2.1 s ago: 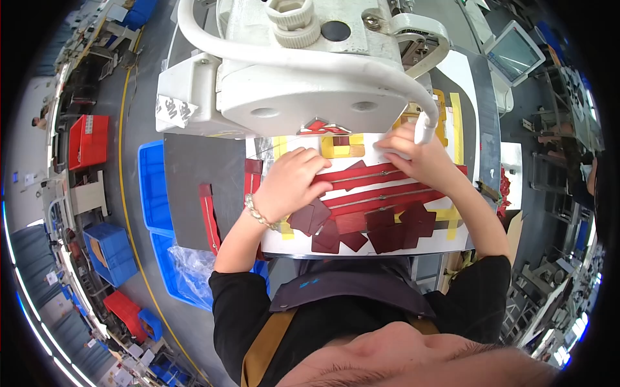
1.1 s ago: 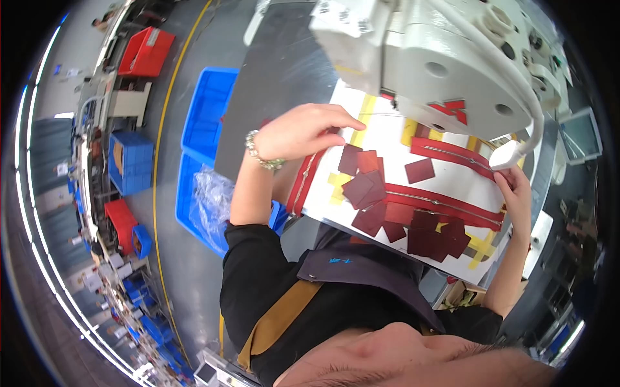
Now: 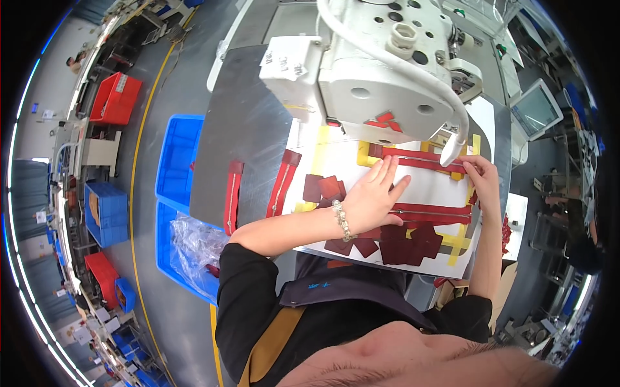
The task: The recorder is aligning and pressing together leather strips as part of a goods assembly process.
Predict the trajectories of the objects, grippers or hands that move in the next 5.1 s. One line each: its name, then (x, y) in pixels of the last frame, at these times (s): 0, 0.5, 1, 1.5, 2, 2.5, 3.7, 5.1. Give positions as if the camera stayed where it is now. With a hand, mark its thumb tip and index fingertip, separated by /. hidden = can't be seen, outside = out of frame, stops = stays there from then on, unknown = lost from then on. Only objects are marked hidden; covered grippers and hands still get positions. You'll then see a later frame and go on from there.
red zipper strip: (422, 160) (419, 158) (417, 159) (415, 163) (407, 160) (460, 165) hidden hidden
left hand: (398, 223)/(408, 176) (389, 218)/(401, 171) (388, 216)/(399, 170) (386, 218)/(400, 170) (385, 216)/(398, 172) (374, 200)/(382, 179) (375, 209)/(379, 184) (371, 208)/(378, 183)
right hand: (464, 163)/(460, 159) (458, 166)/(455, 162) (454, 164)/(450, 160) (454, 166)/(449, 165) (410, 145)/(411, 134) (407, 175)/(401, 168) (410, 181)/(400, 164) (411, 182)/(405, 165)

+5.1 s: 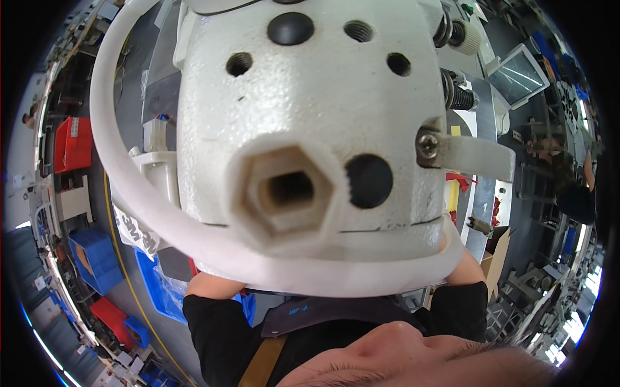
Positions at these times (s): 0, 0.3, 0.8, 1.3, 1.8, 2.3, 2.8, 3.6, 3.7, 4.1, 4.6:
left hand: (341, 235)/(345, 208) (344, 245)/(346, 213) (338, 233)/(339, 209) (341, 232)/(349, 206) (323, 210)/(326, 187) (312, 201)/(321, 185) (317, 200)/(320, 188) (319, 195)/(331, 181) (316, 197)/(326, 183) (308, 198)/(310, 181) (318, 196)/(323, 180)
right hand: (384, 199)/(373, 182) (381, 205)/(373, 184) (379, 201)/(370, 183) (368, 203)/(358, 188) (368, 206)/(360, 193) (364, 201)/(355, 184) (364, 201)/(355, 190) (344, 202)/(342, 175) stops

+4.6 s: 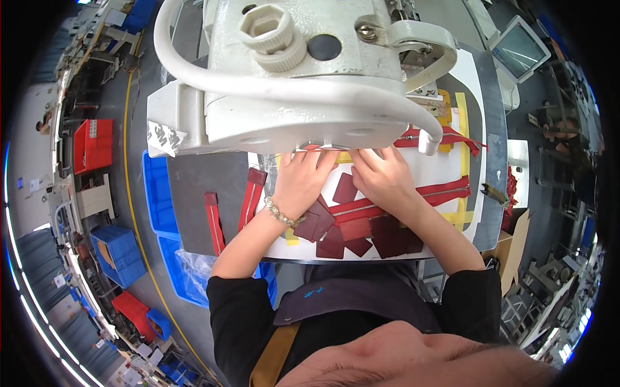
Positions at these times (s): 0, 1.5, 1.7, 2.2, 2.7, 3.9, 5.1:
red zipper strip: (409, 138) (397, 132) (398, 132) (410, 121) (406, 119) (382, 139) (445, 142)
left hand: (331, 164)/(335, 149) (326, 161)/(332, 141) (321, 161)/(325, 140) (318, 150)/(312, 132) (315, 148)/(315, 141) (310, 143)/(305, 138) (310, 151)/(306, 147)
right hand: (360, 166)/(352, 143) (370, 164)/(361, 151) (370, 162)/(360, 152) (368, 161)/(359, 152) (365, 157)/(359, 152) (375, 107)/(384, 91) (345, 137)/(345, 127)

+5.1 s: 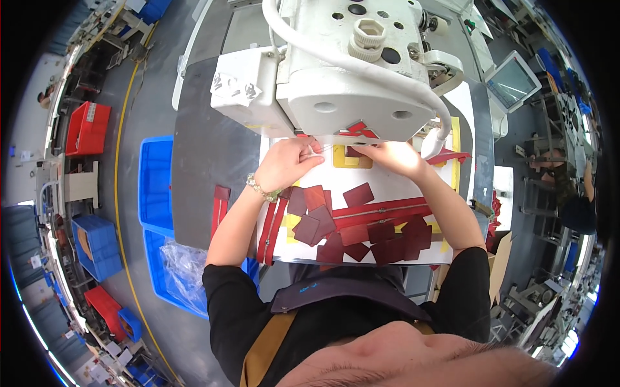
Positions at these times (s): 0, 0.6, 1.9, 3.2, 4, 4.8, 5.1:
red zipper strip: (441, 157) (458, 173) (337, 206) (273, 202) (277, 244) stops
dark red leather end tab: (354, 151) hidden (329, 171) (276, 145) (289, 175) stops
pile of maroon leather squares: (313, 218) (313, 218) (313, 218) (313, 218) (317, 218) (325, 199) (324, 194)
pile of maroon leather squares: (399, 240) (399, 240) (399, 240) (399, 240) (399, 234) (399, 218) (400, 215)
left hand: (318, 155)/(313, 152) (319, 170)/(318, 166) (322, 157)/(307, 174) (277, 132)/(270, 144) (344, 263)/(326, 206) (339, 230)/(335, 183) (351, 223)/(353, 202)
right hand: (353, 145)/(352, 137) (401, 167)/(411, 165) (334, 177)/(321, 181) (336, 296)/(305, 279) (369, 254)/(369, 221) (377, 238)/(379, 212) (384, 231)/(381, 218)

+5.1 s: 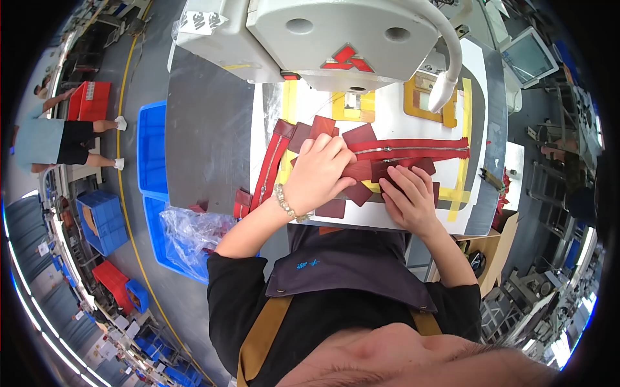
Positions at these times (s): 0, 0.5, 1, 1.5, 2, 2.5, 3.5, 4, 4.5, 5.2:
dark red leather square: hidden (370, 140) (362, 141) (347, 123) (348, 126) (344, 128) (347, 127) (352, 110) stops
pile of maroon leather squares: (323, 150) (335, 169) stops
left hand: (352, 184)/(354, 161) (362, 158)/(359, 150) (349, 152)/(355, 141) (346, 128)/(336, 125) (347, 129)/(338, 127) (343, 127)/(333, 125) (346, 130)/(326, 133) (338, 122)/(326, 118) (339, 124)/(347, 106) (337, 127)/(344, 110)
right hand: (388, 194)/(385, 179) (368, 153)/(373, 138) (363, 132)/(373, 141) (356, 137)/(353, 129) (353, 138)/(352, 134) (353, 137)/(352, 137) (353, 133)/(353, 136) (355, 111)/(360, 119) (354, 101)/(358, 110) (380, 127)/(364, 114)

